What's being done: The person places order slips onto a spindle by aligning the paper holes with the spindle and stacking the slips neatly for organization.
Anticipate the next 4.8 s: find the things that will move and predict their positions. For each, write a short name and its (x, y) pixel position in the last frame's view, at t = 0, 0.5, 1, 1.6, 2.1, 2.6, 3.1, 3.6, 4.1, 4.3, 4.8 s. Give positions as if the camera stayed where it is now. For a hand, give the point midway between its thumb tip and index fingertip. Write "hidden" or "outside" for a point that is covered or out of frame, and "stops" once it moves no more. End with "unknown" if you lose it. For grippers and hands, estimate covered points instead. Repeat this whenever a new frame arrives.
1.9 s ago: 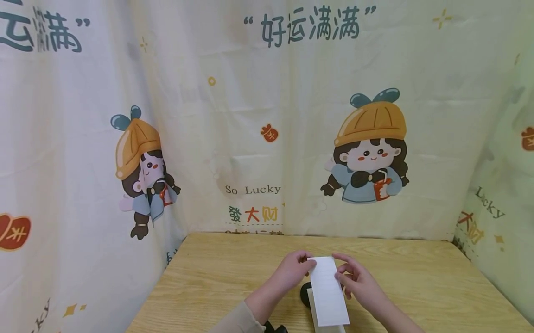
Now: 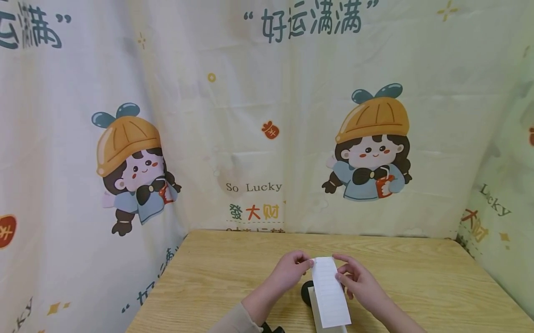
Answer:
white lined paper slip: (330, 291) (330, 292) (331, 295) (330, 301) (330, 303) (329, 306) (329, 309) (329, 312) stops
left hand: (315, 267) (315, 267) (314, 272) (313, 276) (313, 279) (313, 283) (312, 286) (312, 290) (312, 294) stops
right hand: (335, 268) (334, 269) (334, 272) (334, 278) (335, 282) (335, 284) (335, 288) (336, 291) (336, 294) stops

